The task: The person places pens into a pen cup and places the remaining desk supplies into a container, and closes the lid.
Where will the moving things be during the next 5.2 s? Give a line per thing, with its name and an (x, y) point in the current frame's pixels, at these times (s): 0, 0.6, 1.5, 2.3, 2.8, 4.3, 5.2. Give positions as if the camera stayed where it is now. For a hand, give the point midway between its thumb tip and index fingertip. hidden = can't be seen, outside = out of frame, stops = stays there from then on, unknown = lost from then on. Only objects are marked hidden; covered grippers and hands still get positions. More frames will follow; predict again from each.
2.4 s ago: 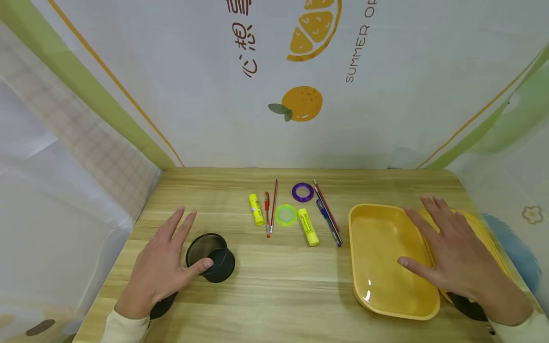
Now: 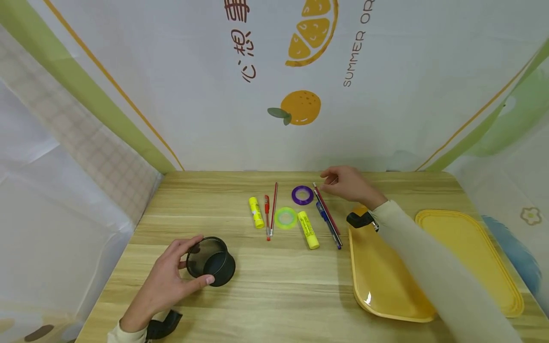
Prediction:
red pencil with white eraser: (328, 211) (328, 211) (326, 209) (327, 210) (326, 205) (282, 200) (238, 224)
right hand: (317, 183) (314, 187) (314, 198) (312, 195) (312, 187) (278, 178) (239, 203)

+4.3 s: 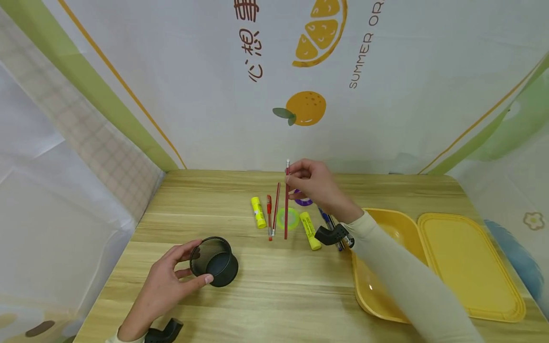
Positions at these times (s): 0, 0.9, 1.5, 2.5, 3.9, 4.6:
red pencil with white eraser: (287, 200) (243, 223) (229, 232) (227, 248) (223, 245) (223, 245)
right hand: (282, 178) (243, 202) (232, 211) (223, 236) (246, 210) (287, 190)

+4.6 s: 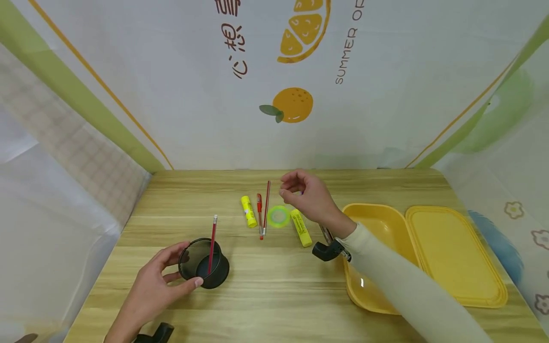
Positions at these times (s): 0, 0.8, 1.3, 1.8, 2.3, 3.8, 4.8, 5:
black pencil with white eraser: (329, 232) (329, 232) (329, 232) (329, 232) (319, 216) (320, 214) (287, 209) (277, 211)
right hand: (276, 188) (299, 177) (307, 186) (308, 196) (312, 198) (305, 184) (281, 178) (274, 181)

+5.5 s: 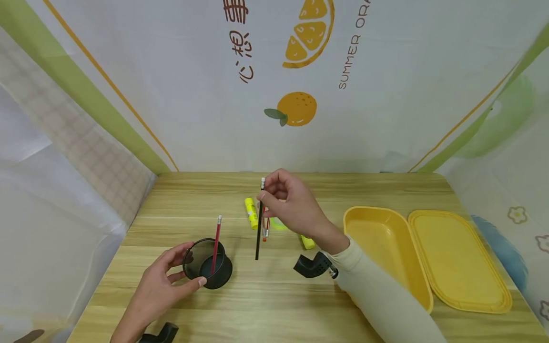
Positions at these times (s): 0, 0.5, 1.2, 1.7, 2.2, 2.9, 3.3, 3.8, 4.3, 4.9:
black pencil with white eraser: (260, 219) (237, 225) (227, 233) (221, 242) stops
right hand: (256, 194) (240, 200) (229, 212) (220, 226) (221, 231) (240, 215) (257, 204) (277, 195) (295, 193) (306, 201)

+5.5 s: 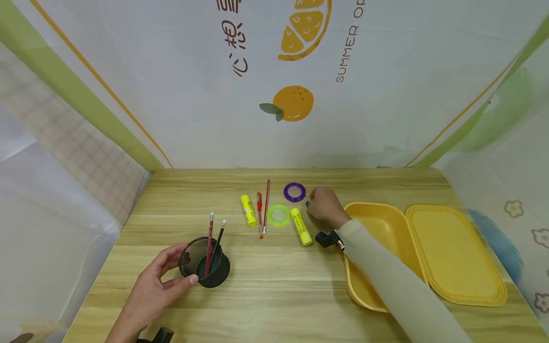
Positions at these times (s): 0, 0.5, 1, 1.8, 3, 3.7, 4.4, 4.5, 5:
blue capped pen: (320, 224) (318, 225) (315, 221) (311, 213) (296, 204) (275, 213) (247, 220) (244, 221) (229, 228)
right hand: (308, 204) (304, 210) (299, 207) (296, 197) (287, 186) (269, 192) (248, 201) (246, 202) (231, 209)

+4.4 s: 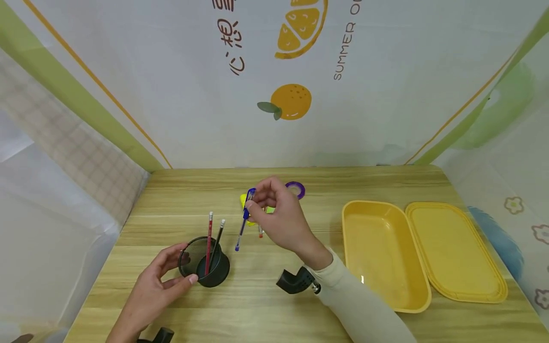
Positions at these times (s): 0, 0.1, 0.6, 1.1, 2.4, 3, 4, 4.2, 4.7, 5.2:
blue capped pen: (244, 219) (241, 220) (227, 228) (220, 236) (216, 253) stops
right hand: (246, 200) (244, 201) (229, 208) (219, 220) (213, 238) (221, 231) (247, 216) (251, 218) (254, 225) (256, 226)

